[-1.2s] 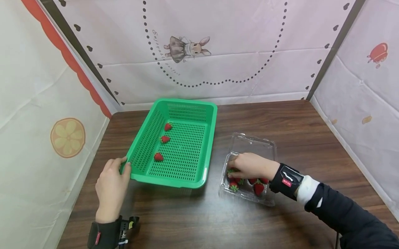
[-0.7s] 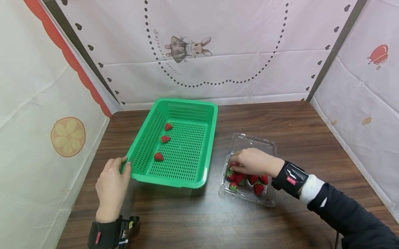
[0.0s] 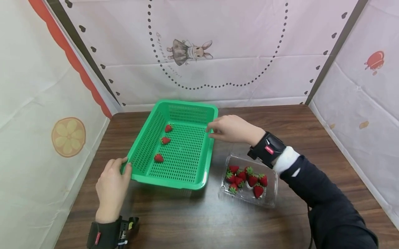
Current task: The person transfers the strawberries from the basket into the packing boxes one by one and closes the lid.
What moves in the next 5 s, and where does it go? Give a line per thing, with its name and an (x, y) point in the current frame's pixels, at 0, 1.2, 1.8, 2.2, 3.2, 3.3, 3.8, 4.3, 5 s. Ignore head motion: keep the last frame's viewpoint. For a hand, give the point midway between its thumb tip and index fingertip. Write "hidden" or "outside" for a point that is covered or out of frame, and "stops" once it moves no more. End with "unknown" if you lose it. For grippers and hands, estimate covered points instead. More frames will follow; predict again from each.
red strawberry: (159, 158) (159, 158) hidden hidden (179, 127) (186, 125) (228, 129) (248, 153) (248, 182)
right hand: (200, 135) (147, 157) (148, 163) (149, 162) (170, 132) (176, 130) (217, 134) (236, 157) (236, 182)

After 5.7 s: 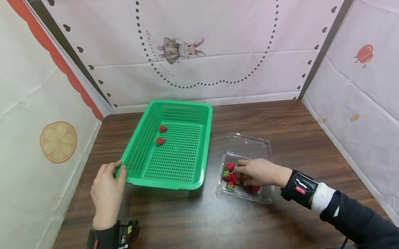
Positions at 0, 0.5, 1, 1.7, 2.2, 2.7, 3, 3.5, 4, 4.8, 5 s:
red strawberry: (163, 128) (163, 128) (163, 128) (163, 128) (163, 128) (163, 128) (162, 129) (162, 131) (161, 130) (171, 119) (176, 114)
right hand: (232, 180) (232, 178) (233, 149) (190, 111) (161, 108) (150, 119) (150, 127) (153, 133) (153, 133) (163, 122) (168, 119)

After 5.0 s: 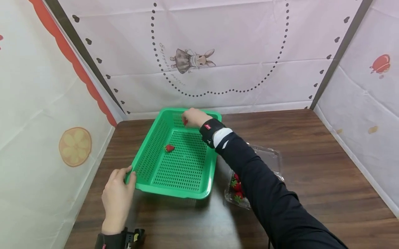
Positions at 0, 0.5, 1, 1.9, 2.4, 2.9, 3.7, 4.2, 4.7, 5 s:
red strawberry: (185, 121) (198, 122) (223, 143) (247, 194) (246, 194) (248, 198) stops
right hand: (178, 125) (187, 127) (214, 147) (236, 196) (232, 195) (231, 174) (163, 137) (156, 144) (157, 152) (157, 152)

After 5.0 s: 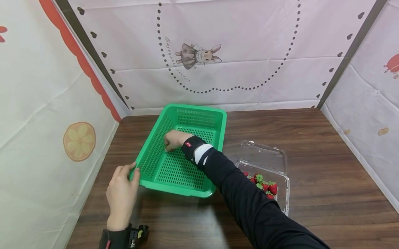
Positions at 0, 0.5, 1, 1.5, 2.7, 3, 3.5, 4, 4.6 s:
red strawberry: (172, 138) (170, 134) (197, 121) (240, 141) (270, 198) (270, 198) (271, 203) stops
left hand: (130, 166) (130, 166) (131, 166) (132, 165) (133, 165) (133, 165) (136, 153) (216, 128) (255, 137)
right hand: (161, 149) (162, 139) (187, 124) (226, 145) (256, 197) (256, 199) (260, 196) (277, 170) (287, 144)

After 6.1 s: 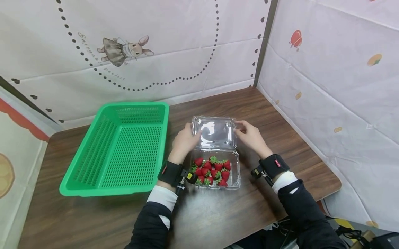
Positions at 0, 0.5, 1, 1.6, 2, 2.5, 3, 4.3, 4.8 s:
clear plastic clamshell box with hinged lid: (214, 155) (214, 155) (214, 165) (214, 168) stops
left hand: (189, 128) (184, 122) (181, 139) (183, 161) (183, 162) (183, 162) (183, 162) (183, 164) (183, 168)
right hand: (226, 126) (233, 122) (235, 143) (231, 168) (231, 168) (231, 175) stops

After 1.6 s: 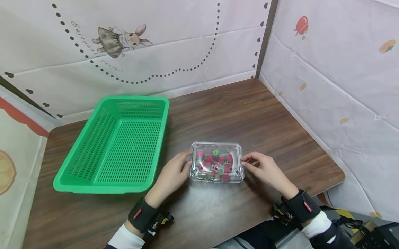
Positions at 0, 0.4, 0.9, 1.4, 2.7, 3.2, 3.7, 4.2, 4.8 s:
right hand: (234, 162) (234, 162) (234, 169) stops

